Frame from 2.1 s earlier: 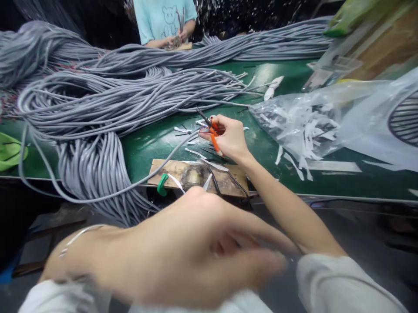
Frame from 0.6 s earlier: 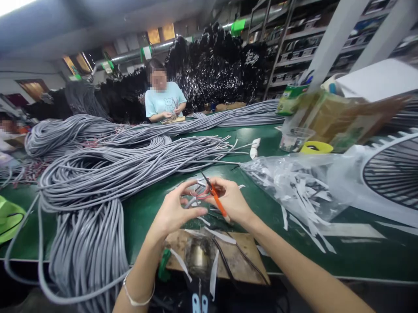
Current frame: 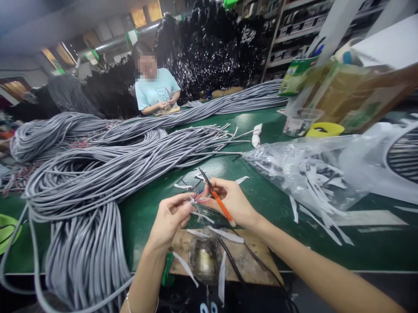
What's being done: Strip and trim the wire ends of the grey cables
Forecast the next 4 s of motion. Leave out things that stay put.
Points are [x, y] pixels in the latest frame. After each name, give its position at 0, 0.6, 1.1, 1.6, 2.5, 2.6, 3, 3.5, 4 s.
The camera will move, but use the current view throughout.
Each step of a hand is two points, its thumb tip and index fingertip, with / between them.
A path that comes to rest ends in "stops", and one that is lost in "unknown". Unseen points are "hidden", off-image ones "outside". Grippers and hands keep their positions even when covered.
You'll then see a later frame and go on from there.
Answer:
orange-handled scissors: [216, 196] [224, 196] [218, 201] [219, 204] [217, 206] [218, 206] [218, 203] [216, 207] [216, 207]
grey cable with stripped end: [189, 205] [184, 206] [193, 209] [195, 212] [195, 211] [194, 212] [193, 210] [192, 212] [191, 216]
left hand: [195, 204]/[197, 197] [188, 198]/[194, 193] [194, 207]/[195, 190] [198, 209]/[198, 194] [198, 206]/[193, 222] [198, 206]/[192, 223] [196, 208]/[202, 210] [197, 206]/[197, 214] [197, 205]/[195, 216]
right hand: [196, 203]/[209, 197] [203, 193]/[215, 197] [200, 211]/[204, 201] [200, 219]/[211, 204] [204, 212]/[212, 207] [202, 210]/[211, 207] [200, 204]/[209, 205] [202, 213]/[208, 210] [198, 212]/[208, 210]

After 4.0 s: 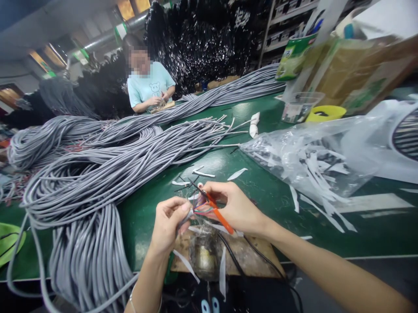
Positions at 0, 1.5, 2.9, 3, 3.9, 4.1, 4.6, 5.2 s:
orange-handled scissors: [212, 204] [216, 190] [211, 198] [211, 198] [214, 198] [217, 194] [217, 190] [215, 198]
grey cable with stripped end: [187, 215] [184, 215] [185, 204] stops
left hand: [191, 204]/[191, 214] [183, 196]/[188, 204] [188, 203]/[188, 202] [189, 203]/[189, 202] [194, 205]/[191, 206] [193, 205]/[191, 208] [194, 206]/[192, 211] [190, 206]/[192, 210]
right hand: [192, 211]/[204, 207] [194, 201]/[209, 198] [191, 206]/[201, 201] [191, 205]/[202, 201] [192, 202]/[205, 202] [195, 201]/[207, 199] [196, 200]/[210, 198] [194, 212]/[207, 205]

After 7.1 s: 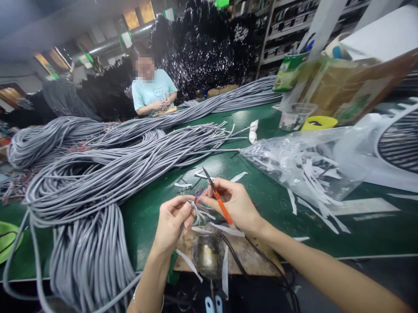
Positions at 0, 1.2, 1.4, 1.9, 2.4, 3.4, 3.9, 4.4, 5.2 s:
orange-handled scissors: [217, 196] [219, 199] [219, 197] [221, 198] [227, 202] [230, 189] [229, 195] [219, 182] [217, 205]
grey cable with stripped end: [191, 207] [183, 213] [182, 213] [189, 204] [190, 209] [189, 193] [191, 199] [191, 196] [189, 204]
left hand: [193, 202]/[196, 200] [179, 193]/[179, 205] [172, 191]/[172, 200] [192, 203]/[190, 202] [202, 210]/[197, 216] [197, 192]/[193, 189] [196, 197]/[182, 198] [197, 199]/[184, 185] [197, 206]/[190, 190]
right hand: [197, 199]/[211, 199] [202, 203]/[209, 202] [200, 202]/[210, 202] [206, 200]/[212, 201] [205, 205]/[212, 202] [213, 185]/[220, 192] [212, 186]/[217, 192] [213, 182]/[221, 184] [215, 205]/[217, 206]

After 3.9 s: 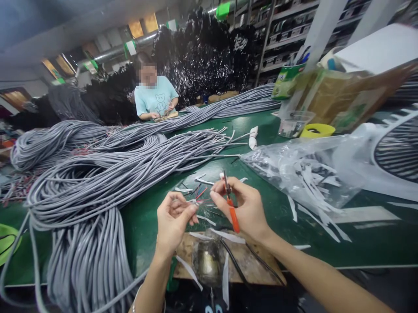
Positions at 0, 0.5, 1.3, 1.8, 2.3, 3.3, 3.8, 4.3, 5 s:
orange-handled scissors: [230, 201] [220, 188] [218, 211] [219, 209] [220, 214] [243, 207] stops
grey cable with stripped end: [192, 204] [192, 202] [190, 209] [192, 208] [192, 211] outside outside outside outside
left hand: [198, 203]/[183, 204] [198, 204]/[185, 190] [198, 212]/[191, 195] [199, 209]/[190, 195] [200, 209]/[192, 196] outside outside outside outside
right hand: [213, 192]/[219, 198] [214, 187]/[222, 190] [216, 211]/[218, 211] [216, 208]/[217, 207] [216, 212]/[225, 224] unknown

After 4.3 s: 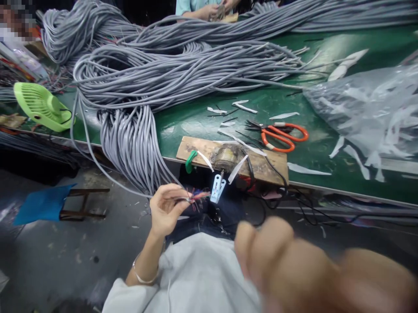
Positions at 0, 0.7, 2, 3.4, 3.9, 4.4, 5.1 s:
grey cable with stripped end: [182, 197] [188, 205] [229, 121] [235, 117] stops
left hand: [189, 202]/[180, 191] [192, 205]/[182, 207] [226, 118]/[232, 111] [227, 123]/[234, 117] [228, 122]/[234, 118] stops

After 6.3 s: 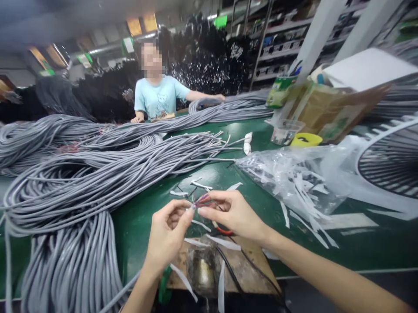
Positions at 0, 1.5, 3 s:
grey cable with stripped end: [191, 210] [179, 215] [182, 213]
left hand: [195, 210]/[194, 209] [178, 203]/[184, 205] [185, 208]/[184, 228]
right hand: [196, 211]/[195, 209] [188, 214]/[195, 219] [197, 212]/[197, 220]

